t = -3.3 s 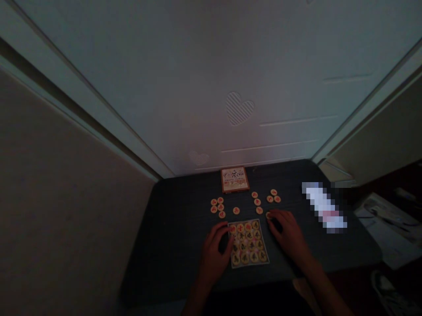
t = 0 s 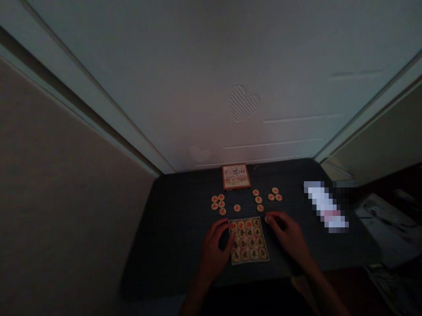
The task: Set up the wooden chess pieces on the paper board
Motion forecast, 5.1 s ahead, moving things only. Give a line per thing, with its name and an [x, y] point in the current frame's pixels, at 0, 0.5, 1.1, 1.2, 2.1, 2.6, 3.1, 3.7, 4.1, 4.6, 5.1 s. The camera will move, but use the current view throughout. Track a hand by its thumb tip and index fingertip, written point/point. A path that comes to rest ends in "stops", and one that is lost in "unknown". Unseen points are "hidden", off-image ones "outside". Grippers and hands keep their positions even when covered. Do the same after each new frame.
round wooden chess piece: [268, 219] [254, 232] [270, 216] [269, 214] [269, 211] stops
round wooden chess piece: [275, 190] [275, 190] [275, 190] [275, 190] [275, 190] [278, 186] [274, 210] [268, 219] [266, 223] [263, 222] [258, 223]
right hand: [269, 219]/[266, 217] [256, 233]/[254, 230] [271, 216]/[272, 215] [270, 215]/[271, 214] [275, 185]/[276, 185] [278, 188]/[278, 185] [272, 209]/[270, 208] [265, 222]/[262, 217] [265, 225]/[263, 224] [263, 224]/[260, 222] [260, 223]/[255, 221]

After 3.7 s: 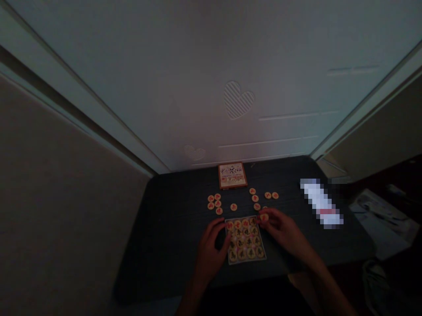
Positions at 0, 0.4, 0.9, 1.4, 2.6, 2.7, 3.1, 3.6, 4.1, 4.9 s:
round wooden chess piece: [264, 218] [262, 222] [259, 222] [254, 222] stops
left hand: [227, 235]/[228, 225] [227, 235]/[229, 225] [227, 235]/[228, 225] [227, 235]/[228, 225] [227, 235]/[229, 225] [227, 235]/[229, 225] [227, 235]/[229, 225] [217, 224]/[218, 217] [213, 202]/[213, 195] [230, 205]/[233, 201]
right hand: [262, 221]/[259, 216] [261, 224]/[260, 223] [260, 223]/[257, 221] [257, 222]/[252, 220] [254, 229]/[250, 220] [255, 229]/[250, 220] [254, 228]/[251, 218] [268, 224]/[264, 217] [274, 223]/[269, 219] [276, 222]/[271, 219]

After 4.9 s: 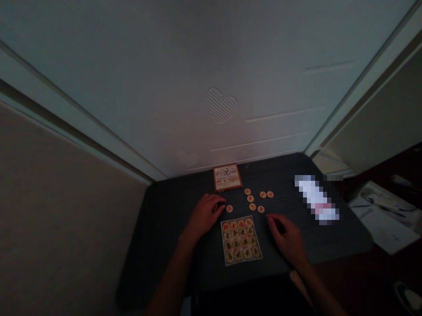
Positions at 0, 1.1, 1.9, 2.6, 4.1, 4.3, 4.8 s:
round wooden chess piece: [261, 209] [261, 209] [237, 211] [230, 200] hidden hidden hidden
left hand: [224, 207]/[227, 203] [262, 211]/[263, 208] [239, 216]/[242, 210] [232, 202]/[234, 200] [262, 197]/[263, 191] [265, 197]/[265, 195] [262, 197]/[268, 193]
right hand: [271, 221]/[267, 218] [286, 214]/[283, 211] stops

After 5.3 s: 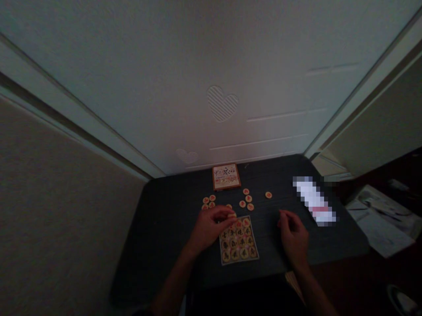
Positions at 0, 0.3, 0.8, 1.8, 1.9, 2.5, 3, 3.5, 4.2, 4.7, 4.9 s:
round wooden chess piece: [232, 216] [218, 235] [227, 239] [223, 238] stops
round wooden chess piece: [268, 195] [268, 195] [268, 195] [268, 195] [268, 195] [268, 195] [268, 196] [269, 211] [232, 252] stops
left hand: [239, 219]/[238, 213] [221, 236]/[220, 234] [228, 244]/[231, 237] [219, 244]/[221, 241] [219, 244]/[221, 241] [220, 243]/[222, 237] [220, 243]/[221, 236] [217, 243]/[219, 236] [227, 255]/[228, 250] [229, 258]/[230, 255] [229, 257]/[228, 257]
right hand: [282, 215]/[280, 212] [277, 219]/[275, 216] [233, 247]/[229, 241] [226, 240]/[227, 239] [226, 239]/[227, 239] [227, 243]/[223, 240] [265, 205]/[267, 199] [268, 216]/[268, 207] [235, 260]/[228, 254] [231, 261]/[227, 251] [231, 262]/[230, 251]

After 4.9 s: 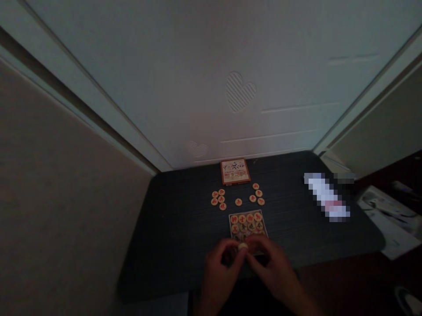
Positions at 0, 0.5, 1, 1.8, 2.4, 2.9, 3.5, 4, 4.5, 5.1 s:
round wooden chess piece: [243, 247] [244, 249] [245, 243] [238, 241] stops
left hand: [244, 249]/[241, 250] [241, 248]/[243, 243] [232, 245]/[233, 241] [236, 244]/[234, 242] [235, 241]/[234, 239] [226, 228]/[225, 226] [216, 199]/[216, 195] [215, 206]/[216, 202] [218, 213]/[220, 208] [218, 222]/[220, 219]
right hand: [246, 254]/[244, 243] [248, 256]/[243, 245] [245, 245]/[242, 241] [244, 243]/[241, 242] [277, 230]/[274, 223] [273, 233]/[269, 225] [276, 232]/[270, 228] [276, 232]/[270, 228] [276, 220]/[271, 214] [266, 209]/[263, 205]

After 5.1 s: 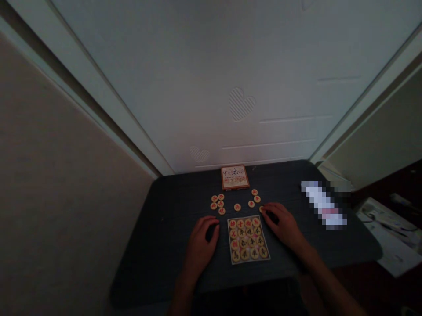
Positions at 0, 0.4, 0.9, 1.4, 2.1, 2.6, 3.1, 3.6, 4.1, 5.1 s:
left hand: [217, 226]/[220, 222] [221, 216]/[223, 212] [220, 203]/[222, 200] [220, 196]/[219, 196] [234, 201]/[236, 199] [253, 206]/[255, 202] [249, 192]/[249, 195] [227, 202]/[228, 200] [216, 208]/[214, 206] [217, 209]/[217, 197]
right hand: [265, 215]/[262, 210] [271, 220]/[268, 214] [271, 220]/[268, 214] [271, 220]/[268, 214] [268, 214]/[265, 210] [269, 212]/[266, 209] stops

